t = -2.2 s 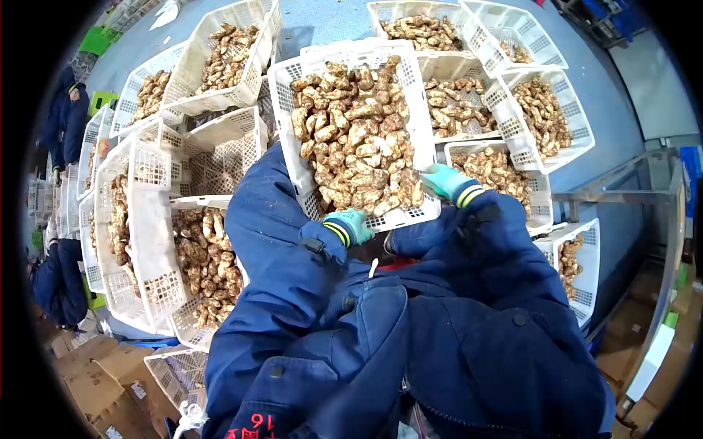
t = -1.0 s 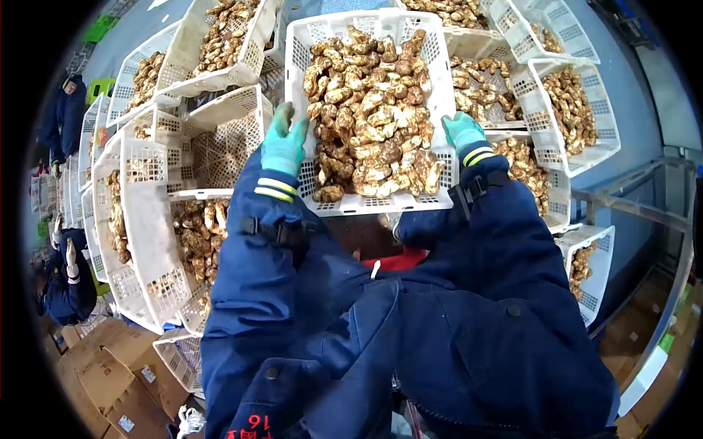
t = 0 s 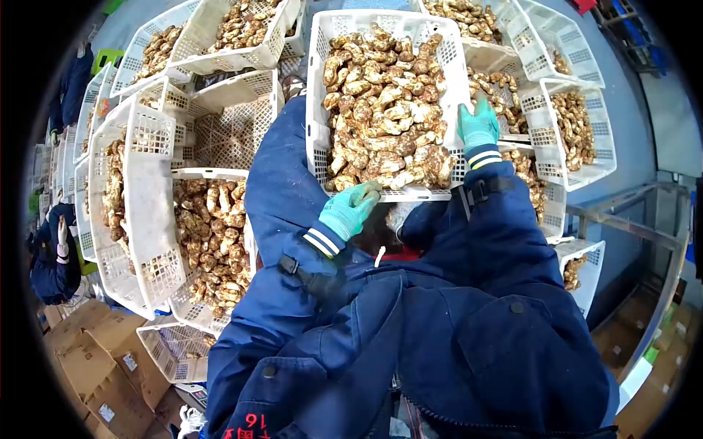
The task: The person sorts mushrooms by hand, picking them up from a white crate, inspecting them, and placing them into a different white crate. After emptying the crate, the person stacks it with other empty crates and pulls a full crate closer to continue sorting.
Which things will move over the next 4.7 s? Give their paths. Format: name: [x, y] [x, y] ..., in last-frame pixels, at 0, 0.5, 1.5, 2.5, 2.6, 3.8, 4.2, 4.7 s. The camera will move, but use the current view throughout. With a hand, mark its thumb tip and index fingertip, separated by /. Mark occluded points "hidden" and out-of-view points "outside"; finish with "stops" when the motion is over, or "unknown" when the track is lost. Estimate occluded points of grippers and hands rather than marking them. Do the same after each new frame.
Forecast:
large mushroom with round brown cap: [431, 165] [419, 167] [381, 175] [365, 171] [366, 170] [373, 173] [356, 186] [360, 175]
left hand: [377, 196]/[380, 194] [376, 193]/[380, 191] [356, 195]/[394, 197] [363, 202]/[374, 206] [368, 202]/[370, 202] [376, 214]/[383, 217] [377, 223]/[385, 207] [372, 233]/[375, 225]
right hand: [463, 105]/[479, 96] [386, 147]/[407, 134] [379, 204]/[366, 182] [385, 187]/[373, 185] [376, 186]/[370, 186] [368, 196]/[370, 188] [351, 205]/[348, 178] [375, 207]/[363, 193]

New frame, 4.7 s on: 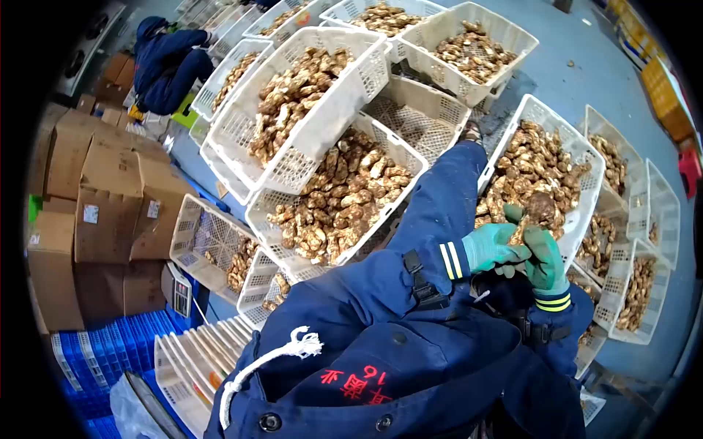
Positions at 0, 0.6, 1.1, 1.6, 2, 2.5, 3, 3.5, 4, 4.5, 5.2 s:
large mushroom with round brown cap: [534, 216] [221, 204] [285, 178] [454, 61] hidden hidden hidden hidden hidden hidden hidden
small brown and cream mushroom: hidden hidden hidden hidden hidden [530, 210] [518, 201] [504, 207] [512, 202] [510, 207] hidden
left hand: [525, 254]/[524, 254] [238, 212]/[247, 205] [296, 202]/[280, 194] [446, 80]/[453, 84] [518, 231]/[519, 241] [509, 212]/[515, 212] [511, 213]/[518, 200] [509, 216]/[512, 202] [517, 211]/[521, 204] [506, 212]/[511, 212] [532, 212]/[538, 215]
right hand: [523, 245]/[519, 232] [507, 226]/[499, 222] [507, 228]/[499, 221] [541, 247]/[538, 226] [540, 213]/[549, 200] [534, 226]/[536, 216] [520, 230]/[514, 227] [542, 191]/[543, 171] [556, 205]/[550, 200] [553, 219]/[536, 217] [552, 228]/[534, 213]

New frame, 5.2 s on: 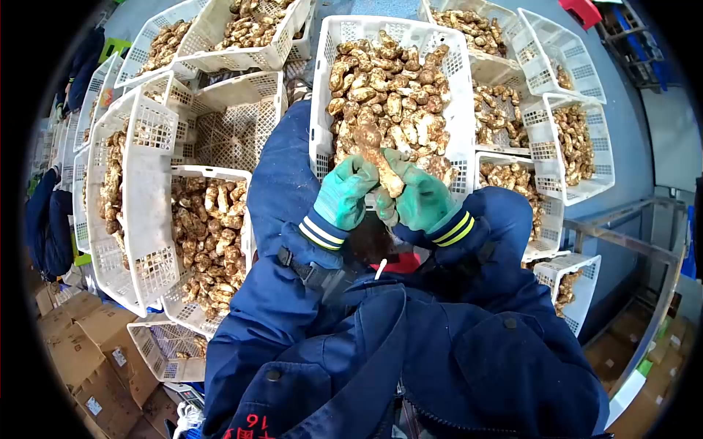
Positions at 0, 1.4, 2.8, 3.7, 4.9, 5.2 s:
slender pale mushroom: hidden hidden hidden hidden [316, 156] [329, 173]
left hand: [370, 167]/[386, 158] [347, 140]/[378, 154] [244, 137]/[278, 131] [337, 163]/[355, 160] [317, 163]/[335, 147] [307, 173]/[351, 154]
right hand: [410, 167]/[380, 159] [413, 126]/[398, 86] [418, 127]/[415, 126] [393, 142]/[390, 132] [413, 145]/[396, 124] [404, 145]/[392, 119]

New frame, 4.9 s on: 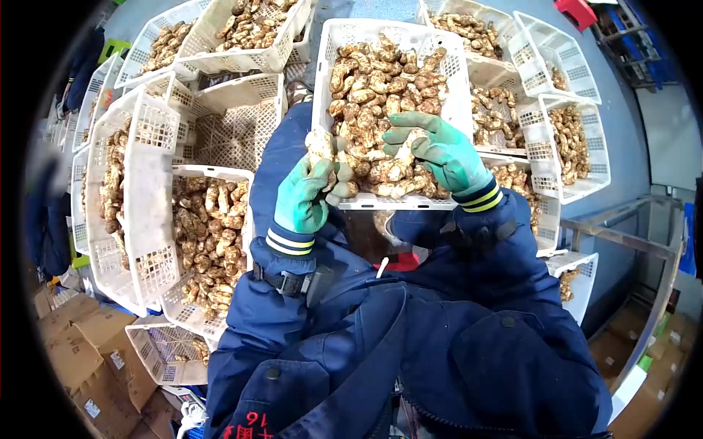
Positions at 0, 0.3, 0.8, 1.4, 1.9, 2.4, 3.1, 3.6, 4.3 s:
slender pale mushroom: [321, 154] [334, 169] [317, 169] hidden hidden hidden hidden hidden hidden
curved mottled mushroom: [406, 153] [397, 153] [397, 154] [391, 162] [293, 92] hidden hidden hidden hidden
white-stemmed mushroom: hidden hidden hidden hidden hidden [399, 176] [382, 176] [360, 177] [350, 169]
left hand: [322, 160]/[338, 145] [313, 169]/[355, 151] [298, 165]/[337, 152] [357, 167]/[396, 170] [277, 104]/[297, 97] [359, 179]/[373, 182] [352, 174]/[388, 174] [343, 180]/[378, 172] [335, 175]/[365, 161]
right hand: [416, 143]/[398, 123] [407, 142]/[395, 118] [411, 137]/[402, 116] [421, 161]/[393, 116] [429, 179]/[428, 173] [413, 180]/[402, 165] [408, 174]/[379, 142] [390, 191]/[392, 176] [389, 186]/[391, 168]

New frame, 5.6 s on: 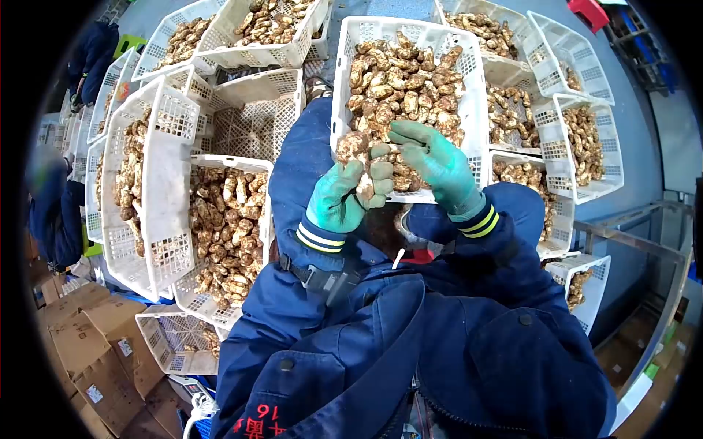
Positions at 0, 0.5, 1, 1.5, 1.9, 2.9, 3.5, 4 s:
stubby brown-capped mushroom: [353, 149] [336, 155] hidden hidden hidden hidden hidden hidden
small pale mushroom: hidden hidden hidden [403, 168] [371, 156] [377, 192] [343, 167] [342, 165]
bent white-stemmed mushroom: hidden hidden hidden hidden hidden [425, 117] [372, 167] [370, 172]
left hand: [352, 164]/[377, 155] [360, 167]/[336, 135] [339, 170]/[342, 155] [391, 164]/[416, 167] [370, 163]/[385, 150] [376, 159]/[404, 160] [364, 165]/[374, 139] [360, 166]/[379, 148]
right hand: [407, 148]/[397, 126] [453, 130]/[447, 119] [415, 139]/[424, 129] [422, 157]/[384, 134] [434, 127]/[446, 110] [430, 128]/[424, 94] [425, 134]/[415, 123] [412, 154]/[408, 136]

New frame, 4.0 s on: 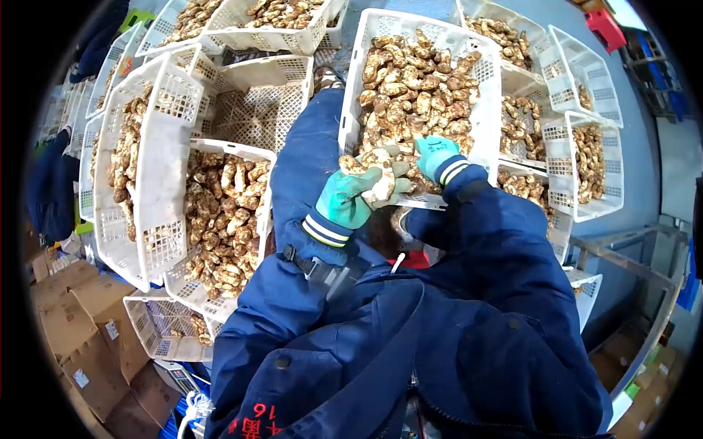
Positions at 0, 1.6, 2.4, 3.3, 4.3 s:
small pale mushroom: [354, 166] [102, 178] hidden hidden hidden
bent white-stemmed mushroom: [382, 176] [129, 187] hidden hidden hidden
thick cream mushroom: hidden [426, 143] [388, 170] [368, 177] [344, 155]
left hand: [374, 169]/[393, 151] [120, 198]/[130, 171] [355, 172]/[379, 155] [358, 178]/[388, 174] [349, 178]/[357, 156]
right hand: [420, 156]/[418, 138] [443, 167]/[432, 143] [434, 155]/[417, 128] [470, 139]/[456, 129] [412, 137]/[426, 124]

